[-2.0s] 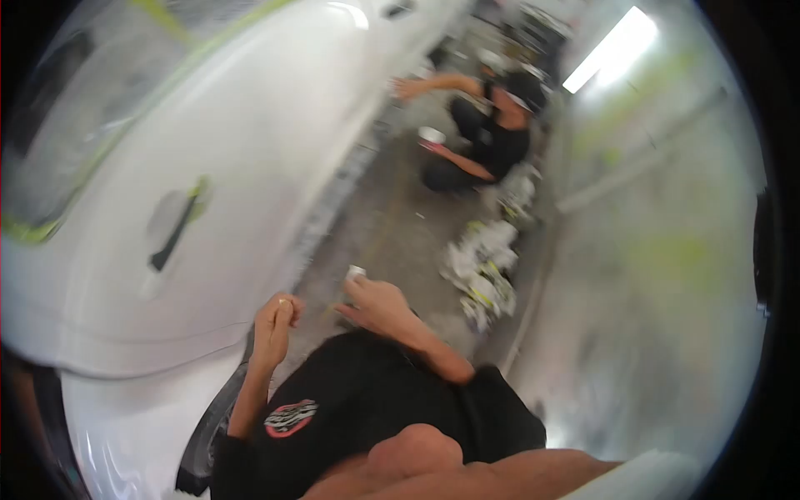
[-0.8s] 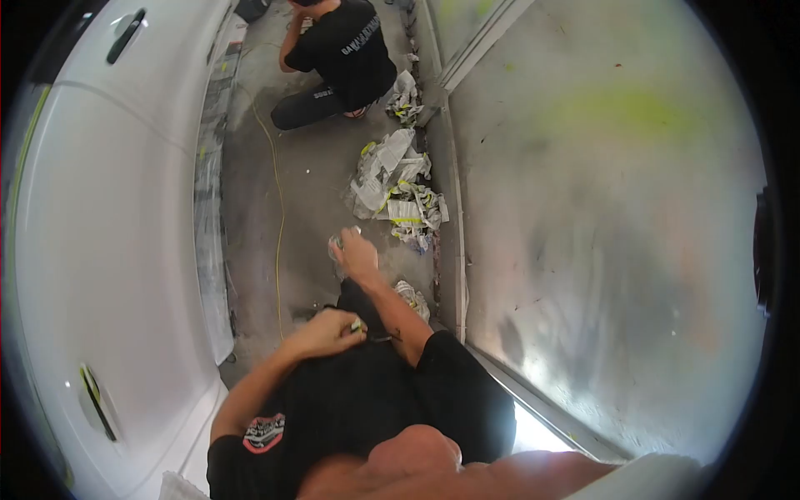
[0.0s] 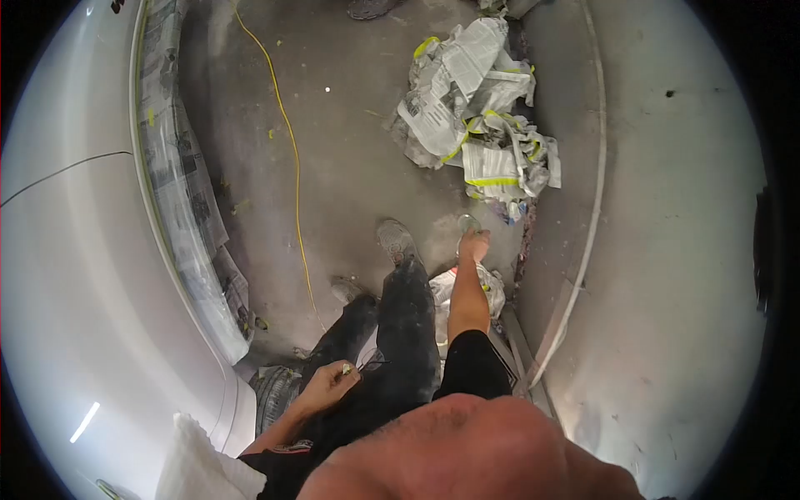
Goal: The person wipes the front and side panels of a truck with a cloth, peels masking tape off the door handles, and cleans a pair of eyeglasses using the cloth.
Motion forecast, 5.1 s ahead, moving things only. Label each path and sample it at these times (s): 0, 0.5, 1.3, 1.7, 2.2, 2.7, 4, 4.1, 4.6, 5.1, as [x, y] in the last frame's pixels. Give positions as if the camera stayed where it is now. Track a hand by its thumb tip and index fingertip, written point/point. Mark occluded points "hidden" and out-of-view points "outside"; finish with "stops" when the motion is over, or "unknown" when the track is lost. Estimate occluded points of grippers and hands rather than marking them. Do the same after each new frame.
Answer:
black-framed eyeglasses: [366, 361] [349, 354] [223, 482] [224, 483] outside outside outside outside outside outside
scrap of yellow-green masking tape: [345, 369] [327, 366] [212, 479] [223, 484] outside outside outside outside outside [212, 494]
left hand: [357, 384]/[356, 388] [340, 370]/[340, 372] [222, 489]/[228, 480] [225, 489]/[232, 483] outside/[246, 494] outside [208, 499]/[213, 492] outside outside [203, 497]/[203, 485]

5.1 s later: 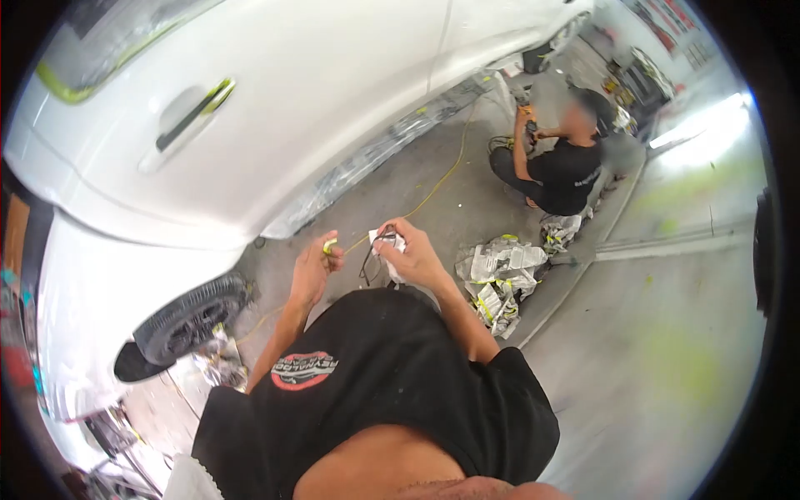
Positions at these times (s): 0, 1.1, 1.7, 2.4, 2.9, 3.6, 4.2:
black-framed eyeglasses: [379, 247] [387, 248] [368, 250] [238, 287] [229, 278] [226, 239] [210, 278]
white wiping cloth: [389, 250] [394, 249] [373, 251] [245, 288] [245, 259] [241, 207] [210, 243]
scrap of yellow-green masking tape: [329, 246] [330, 243] [299, 290] hidden hidden hidden hidden
left hand: [316, 238]/[331, 236] [319, 244]/[327, 237] [298, 297]/[294, 305] [234, 305]/[232, 290] [216, 285]/[219, 276] [204, 261]/[207, 251] [200, 338]/[204, 323]
right hand: [377, 245]/[382, 234] [383, 246]/[386, 234] [367, 245]/[368, 235] [234, 286]/[235, 273] [246, 271]/[242, 264] [244, 200]/[240, 197] [222, 254]/[215, 245]

